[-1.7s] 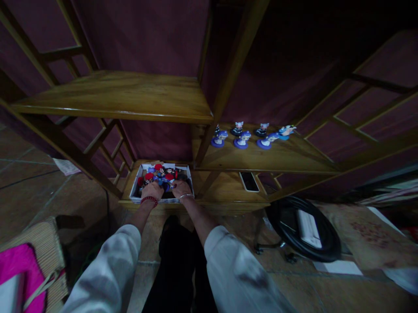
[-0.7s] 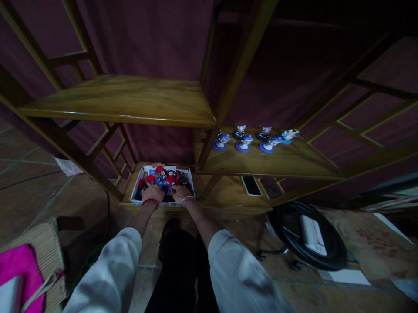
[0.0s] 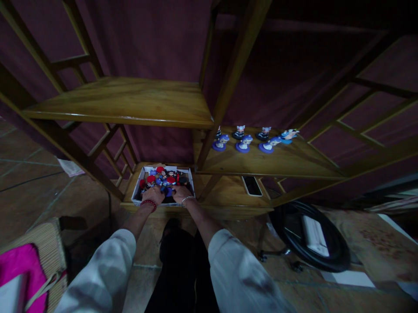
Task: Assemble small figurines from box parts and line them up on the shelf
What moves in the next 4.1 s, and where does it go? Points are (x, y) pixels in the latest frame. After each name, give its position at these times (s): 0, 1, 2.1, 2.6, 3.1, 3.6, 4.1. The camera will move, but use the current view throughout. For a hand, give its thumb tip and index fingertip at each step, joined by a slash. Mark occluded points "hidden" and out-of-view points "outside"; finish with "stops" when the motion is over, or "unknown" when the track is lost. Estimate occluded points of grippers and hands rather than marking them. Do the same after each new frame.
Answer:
left hand: (162, 192)/(161, 191) (142, 182)/(141, 177) stops
right hand: (173, 193)/(170, 190) (165, 193)/(161, 191) (150, 199)/(148, 199) (151, 202)/(151, 202) unknown

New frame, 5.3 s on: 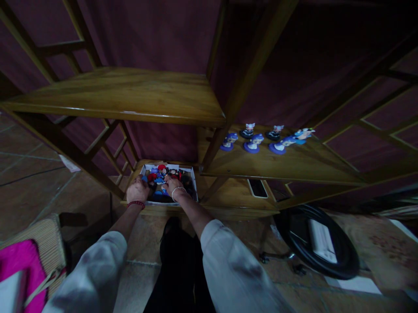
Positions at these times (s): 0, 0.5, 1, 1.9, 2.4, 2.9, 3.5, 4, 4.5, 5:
round light-blue figurine base: (144, 179) (145, 180) (145, 181) (145, 181) (146, 180) (145, 181) (147, 184) (150, 185) stops
left hand: (144, 182)/(142, 177) (145, 182)/(142, 178) (146, 184)/(144, 179) (145, 184)/(144, 180) (146, 184)/(144, 179) (145, 184)/(144, 180) (147, 186)/(146, 182) (149, 187)/(149, 181) (148, 187)/(147, 181) (150, 186)/(151, 180)
right hand: (164, 186)/(164, 182) (173, 182)/(169, 179) (185, 193)/(183, 193) (183, 194)/(182, 193) (179, 191)/(178, 193) unknown

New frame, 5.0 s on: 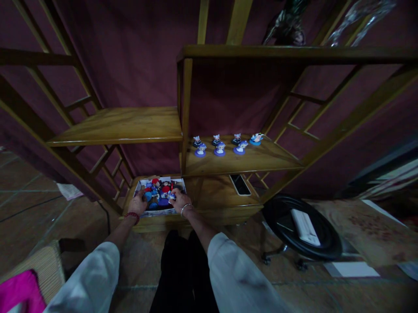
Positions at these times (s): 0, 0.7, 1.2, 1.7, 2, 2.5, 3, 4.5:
round light-blue figurine base: (148, 197) (160, 204) (171, 211) (176, 222) (176, 227) (180, 229) (186, 230) (194, 225)
small purple-and-white figurine: (172, 197) (176, 198) (181, 205) (186, 214) (186, 219) (192, 225) (200, 224) (207, 219)
right hand: (170, 201)/(172, 194) (174, 201)/(173, 195) (176, 207)/(177, 202) (182, 216)/(182, 209) (181, 223)/(182, 216) (188, 228)/(188, 220) (195, 229)/(195, 216) (202, 227)/(202, 215)

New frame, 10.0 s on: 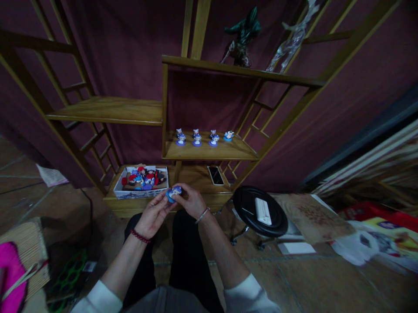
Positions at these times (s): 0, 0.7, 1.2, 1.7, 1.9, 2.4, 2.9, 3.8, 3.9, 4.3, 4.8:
round light-blue figurine base: (170, 197) (169, 196) (173, 195) (178, 194) (180, 193) (186, 191) (196, 189) (205, 185) (207, 184) (212, 180) (216, 176)
small purple-and-white figurine: (176, 190) (177, 191) (177, 189) (180, 188) (182, 187) (187, 185) (198, 183) (207, 180) (209, 179) (215, 174) (219, 170)
left hand: (168, 198)/(170, 190) (169, 198)/(169, 189) (171, 198)/(171, 192) (175, 196)/(175, 190) (178, 195)/(178, 189) (184, 194)/(183, 186) (194, 191)/(193, 183) (202, 188)/(200, 182) (203, 187)/(202, 181) (210, 183)/(209, 176) (214, 181)/(213, 172)
right hand: (173, 196)/(172, 188) (173, 195)/(173, 188) (175, 195)/(175, 185) (182, 193)/(181, 185) (184, 192)/(182, 186) (185, 196)/(186, 185) (195, 193)/(196, 184) (205, 189)/(204, 181) (206, 188)/(205, 180) (213, 183)/(213, 174) (216, 180)/(216, 172)

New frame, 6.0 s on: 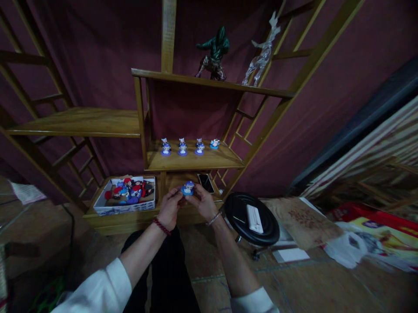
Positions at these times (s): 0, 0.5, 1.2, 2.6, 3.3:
round light-blue figurine base: (187, 191) (180, 194) (178, 197) (155, 200) (143, 200)
small purple-and-white figurine: (189, 186) (181, 188) (180, 190) (158, 195) (146, 197)
left hand: (185, 192)/(184, 188) (177, 195)/(175, 190) (176, 197)/(174, 193) (153, 202)/(152, 197) (143, 201)/(141, 198)
right hand: (186, 197)/(187, 186) (178, 199)/(179, 189) (177, 202)/(177, 191) (154, 202)/(156, 200) (143, 199)/(145, 195)

